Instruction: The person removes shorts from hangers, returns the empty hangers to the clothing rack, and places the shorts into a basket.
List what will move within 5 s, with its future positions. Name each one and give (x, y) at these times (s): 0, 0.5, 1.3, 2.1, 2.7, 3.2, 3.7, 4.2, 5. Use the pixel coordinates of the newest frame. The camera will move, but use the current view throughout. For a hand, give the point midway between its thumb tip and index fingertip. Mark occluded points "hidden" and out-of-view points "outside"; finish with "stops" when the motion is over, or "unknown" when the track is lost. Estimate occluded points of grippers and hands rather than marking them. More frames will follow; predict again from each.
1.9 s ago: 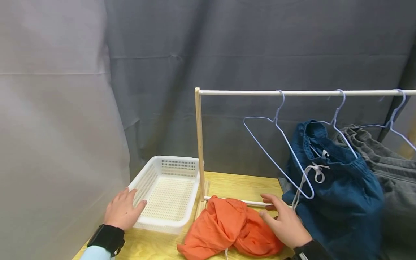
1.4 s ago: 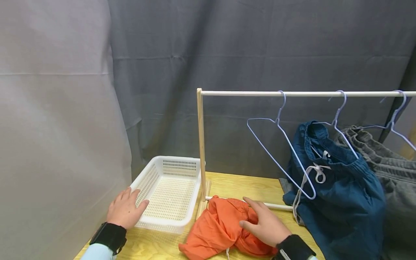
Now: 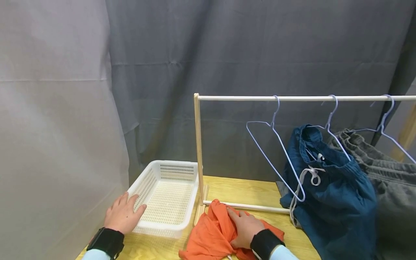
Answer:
orange shorts: (224, 233) (223, 233) (223, 233) (224, 221) (214, 208) (205, 192) (195, 184) (183, 177) (163, 178)
right hand: (233, 224) (233, 223) (239, 218) (239, 203) (231, 189) (223, 175) (213, 167) (203, 160) (184, 160)

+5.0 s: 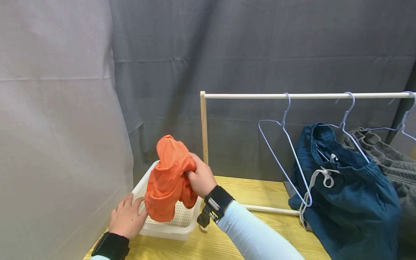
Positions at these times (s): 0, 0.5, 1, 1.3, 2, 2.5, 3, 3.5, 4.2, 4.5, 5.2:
orange shorts: (169, 179) (171, 189) (172, 196) (170, 203) (169, 209) (166, 212) (176, 206) stops
right hand: (191, 160) (191, 170) (191, 182) (187, 189) (185, 199) (182, 201) (184, 195) (200, 195) (224, 198) (232, 200) (252, 202)

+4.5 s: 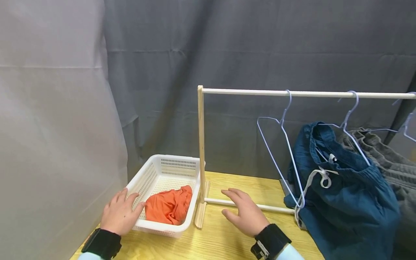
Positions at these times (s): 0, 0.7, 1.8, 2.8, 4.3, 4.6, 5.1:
left hand: (150, 197) (149, 197) (150, 191) (186, 167) (211, 142) stops
right hand: (228, 198) (248, 201) (265, 209) (272, 213) (277, 217) (279, 217) (285, 217)

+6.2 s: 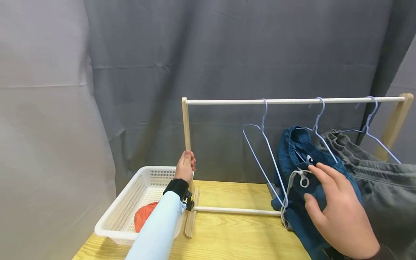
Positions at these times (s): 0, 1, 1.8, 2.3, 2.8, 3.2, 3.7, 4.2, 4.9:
dark blue drawstring shorts: (313, 189) (320, 193) (320, 192) (317, 191) (306, 192) (299, 198) (298, 200) (292, 206) (283, 216)
light purple wire hanger: (317, 135) (318, 135) (314, 131) (312, 128) (300, 143) (291, 154) (289, 157) (279, 166) (268, 186)
right hand: (312, 178) (337, 165) (346, 160) (350, 159) (347, 167) (340, 175) (338, 179) (328, 184) (315, 191)

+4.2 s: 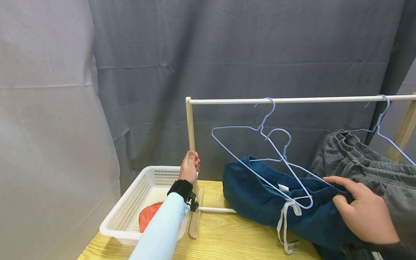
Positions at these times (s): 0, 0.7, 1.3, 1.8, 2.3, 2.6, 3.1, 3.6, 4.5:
dark blue drawstring shorts: (299, 208) (289, 219) (277, 221) (274, 219) (272, 220) (272, 219) (272, 218) (269, 218) (263, 222)
light purple wire hanger: (285, 167) (273, 187) (263, 187) (264, 182) (262, 184) (263, 183) (262, 182) (258, 182) (255, 182)
left hand: (202, 154) (202, 154) (202, 154) (203, 153) (203, 152) (201, 150) (195, 154) (213, 173) (225, 187)
right hand: (336, 185) (323, 193) (311, 193) (312, 191) (311, 193) (311, 192) (311, 190) (306, 190) (301, 194)

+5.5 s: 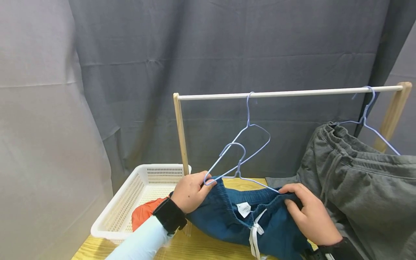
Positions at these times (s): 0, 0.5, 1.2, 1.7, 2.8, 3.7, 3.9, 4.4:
dark blue drawstring shorts: (247, 220) (247, 217) (247, 213) (248, 211) (246, 220) (234, 225) (230, 228) (230, 230)
light purple wire hanger: (239, 179) (231, 174) (224, 168) (223, 167) (230, 172) (232, 175) (233, 177) (232, 180)
left hand: (217, 183) (211, 177) (209, 171) (209, 173) (215, 178) (214, 180) stops
right hand: (287, 193) (295, 190) (302, 185) (304, 179) (289, 187) (299, 185) (303, 184) (299, 196)

